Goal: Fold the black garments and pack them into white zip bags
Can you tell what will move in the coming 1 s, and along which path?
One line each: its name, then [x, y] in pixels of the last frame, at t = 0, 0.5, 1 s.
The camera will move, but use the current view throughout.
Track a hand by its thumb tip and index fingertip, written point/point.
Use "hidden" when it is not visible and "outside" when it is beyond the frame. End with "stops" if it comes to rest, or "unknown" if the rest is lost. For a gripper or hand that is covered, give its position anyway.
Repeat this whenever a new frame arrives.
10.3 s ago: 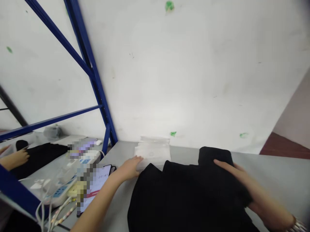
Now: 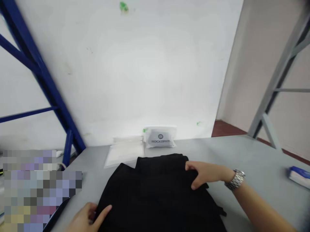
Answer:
black garment: [155, 197] [160, 197] [172, 195]
right hand: [194, 190]/[188, 174] [193, 188]/[187, 178] [187, 171]/[180, 165]

